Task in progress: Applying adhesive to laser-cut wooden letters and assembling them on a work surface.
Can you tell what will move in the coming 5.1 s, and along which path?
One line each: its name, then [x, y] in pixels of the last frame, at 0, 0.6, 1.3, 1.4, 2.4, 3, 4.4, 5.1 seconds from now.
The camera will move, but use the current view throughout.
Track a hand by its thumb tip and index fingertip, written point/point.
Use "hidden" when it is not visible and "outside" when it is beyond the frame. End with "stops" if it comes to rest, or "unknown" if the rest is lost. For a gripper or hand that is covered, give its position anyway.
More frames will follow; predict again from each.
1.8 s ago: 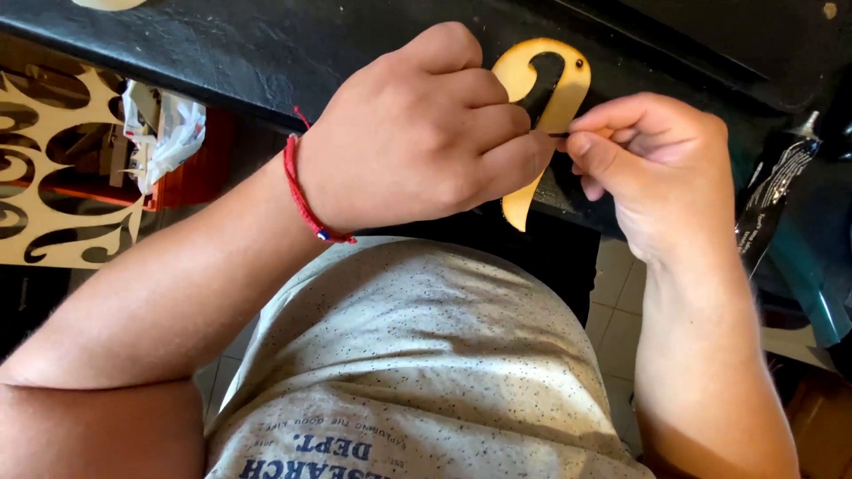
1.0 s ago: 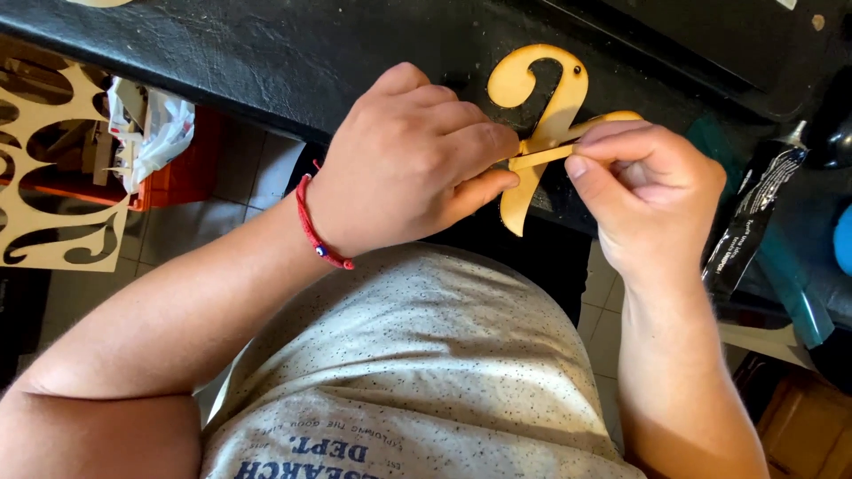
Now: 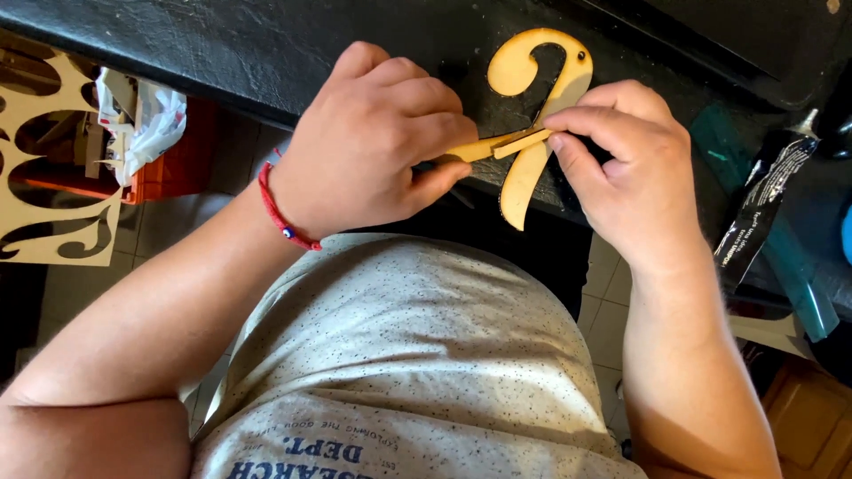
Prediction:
small wooden strip: [523, 142] [518, 141] [613, 182] stops
black Unipox glue tube: [762, 202] [762, 202] [762, 202] [762, 202] [776, 221] hidden [703, 127] [661, 127]
left hand: [474, 163]/[471, 131] [475, 158]/[475, 137] [456, 160]/[460, 137] [457, 157]/[458, 137] [471, 206]/[477, 191] [446, 175]/[446, 166] [498, 225]/[510, 226] [450, 175]/[456, 174]
right hand: [550, 131]/[546, 117] [547, 135]/[542, 119] [670, 191]/[674, 170] [721, 195]/[734, 170] [745, 219]/[810, 189] outside [616, 118]/[643, 121] [590, 124]/[618, 120]

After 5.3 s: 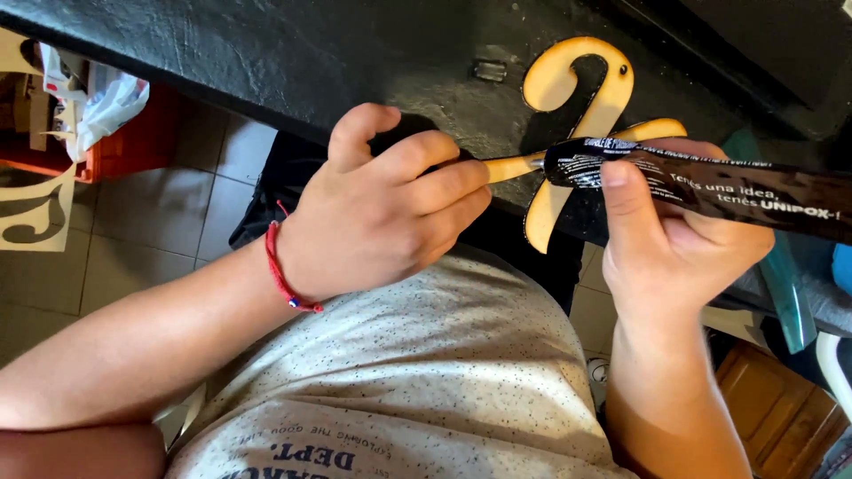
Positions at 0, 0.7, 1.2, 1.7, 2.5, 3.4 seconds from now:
black Unipox glue tube: [712, 185] [776, 169] [768, 174] [735, 186] [796, 171] outside
left hand: [480, 196]/[485, 187] [484, 196]/[482, 188] [482, 200]/[483, 187] [483, 195]/[483, 185] [485, 198]/[480, 192] [496, 215]/[493, 203]
right hand: [616, 151]/[626, 163] [693, 139]/[678, 178] [677, 138]/[684, 190] [623, 154]/[638, 156] [704, 147]/[702, 196] outside

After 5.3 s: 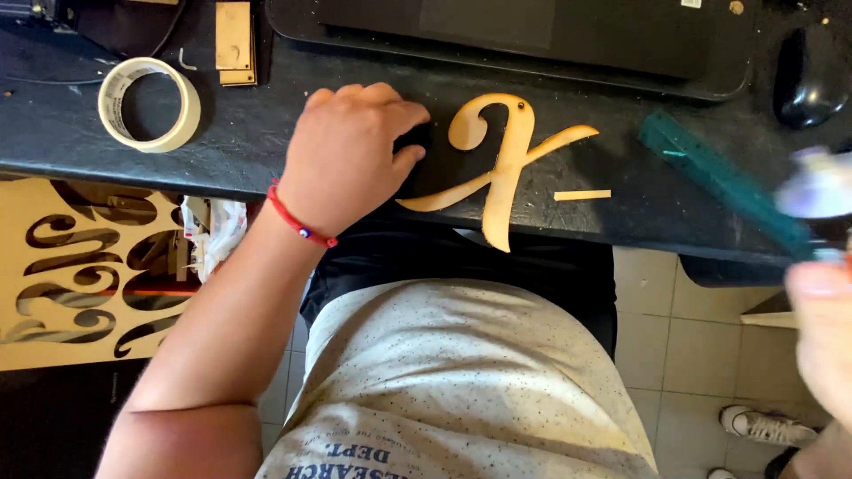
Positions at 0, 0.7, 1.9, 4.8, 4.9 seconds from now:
black Unipox glue tube: [825, 220] [686, 249] [629, 301] hidden hidden
left hand: [417, 145]/[419, 121] [540, 232]/[548, 205] [584, 292]/[550, 277] [110, 185]/[136, 181] [127, 191]/[152, 191]
right hand: [765, 266]/[843, 171] [619, 262]/[653, 209] [600, 314]/[585, 260] [641, 203]/[643, 190] [623, 209]/[625, 190]

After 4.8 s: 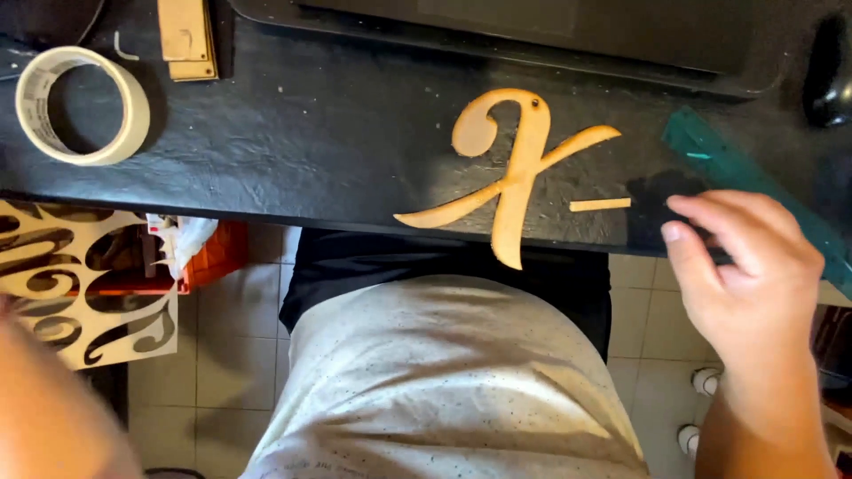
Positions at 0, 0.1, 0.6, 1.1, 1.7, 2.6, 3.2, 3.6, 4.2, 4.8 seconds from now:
wooden script letter X: [520, 176] [520, 176] [520, 176] [520, 176] [524, 179] [524, 179] [530, 176] [537, 179] [541, 188] [544, 189]
small wooden strip: [600, 205] [600, 205] [612, 204] [512, 188] [502, 187] [501, 185] [511, 180] stops
left hand: [51, 207]/[83, 201] [73, 216]/[104, 214] [407, 226]/[396, 200] [418, 224]/[409, 189] [412, 213]/[409, 188] [412, 210]/[412, 186] [459, 234]/[464, 197] [460, 205]/[468, 196] [451, 198]/[467, 199] [453, 198]/[467, 201]
right hand: [669, 221]/[672, 208] [646, 225]/[650, 205] [631, 200]/[632, 199] [535, 180]/[537, 169] [524, 183]/[521, 170] [524, 179]/[519, 168] [564, 158]/[553, 166] [530, 211]/[526, 208] [506, 257]/[508, 222] [506, 255]/[508, 225]

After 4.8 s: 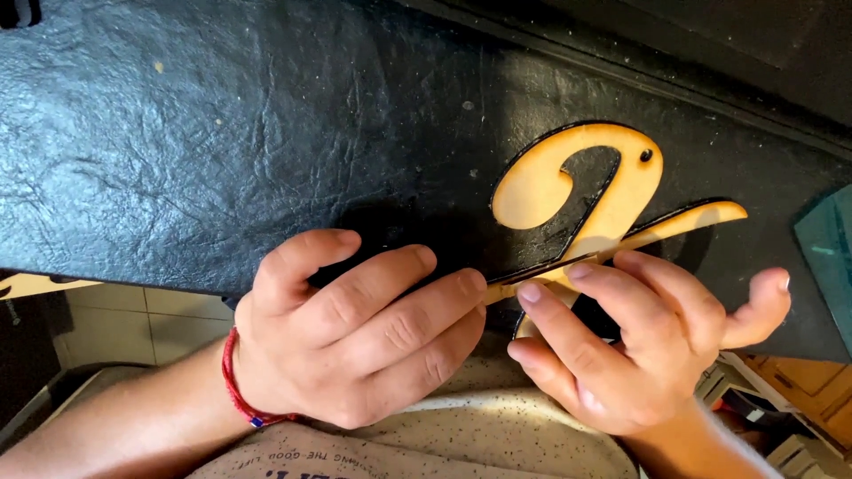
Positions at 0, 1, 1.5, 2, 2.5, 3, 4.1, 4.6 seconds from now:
left hand: [461, 322]/[481, 311] [471, 322]/[493, 313] [494, 373]/[500, 307] [490, 365]/[495, 306] [503, 382]/[534, 286] [508, 382]/[535, 284] [473, 304]/[467, 295] [477, 303]/[466, 302]
right hand: [517, 357]/[523, 292] [594, 353]/[578, 316] [557, 342]/[546, 269] [578, 310]/[544, 279] [582, 312]/[548, 281] [602, 292]/[549, 286] [610, 237]/[597, 233] [610, 236]/[594, 233]

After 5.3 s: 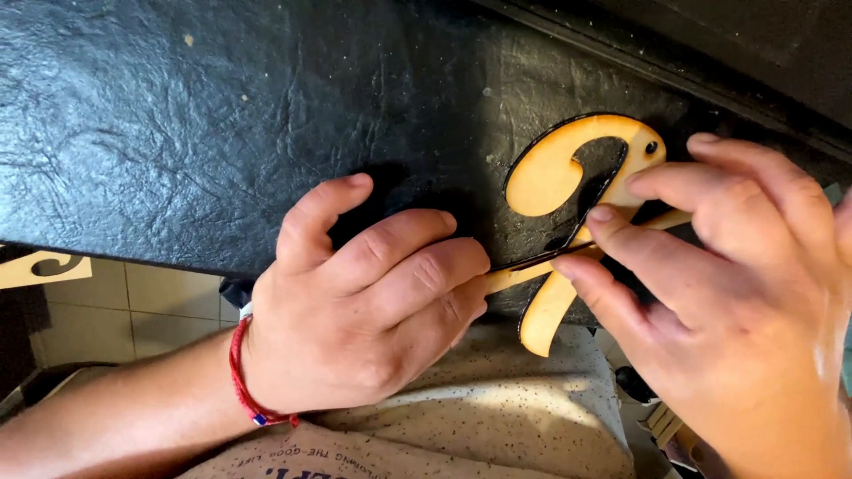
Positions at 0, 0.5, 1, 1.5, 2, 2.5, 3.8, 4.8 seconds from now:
wooden script letter X: [586, 249] [585, 248] [586, 250] [584, 261] [581, 267] [580, 264] [593, 303] [580, 263]
small wooden strip: [552, 258] [553, 259] [555, 261] [557, 258] [546, 261] [551, 259] [527, 292] [556, 309]
left hand: [491, 277]/[474, 275] [489, 272]/[468, 277] [489, 273]/[469, 278] [484, 284]/[469, 284] [482, 293]/[466, 284] [481, 288]/[463, 282] [483, 341]/[472, 297] [481, 346]/[465, 306]
right hand: [558, 241]/[595, 226] [555, 243]/[597, 219] [558, 247]/[599, 224] [565, 323]/[557, 298] [564, 292]/[528, 277] [562, 304]/[522, 276] [551, 325]/[522, 291] [525, 337]/[497, 319]

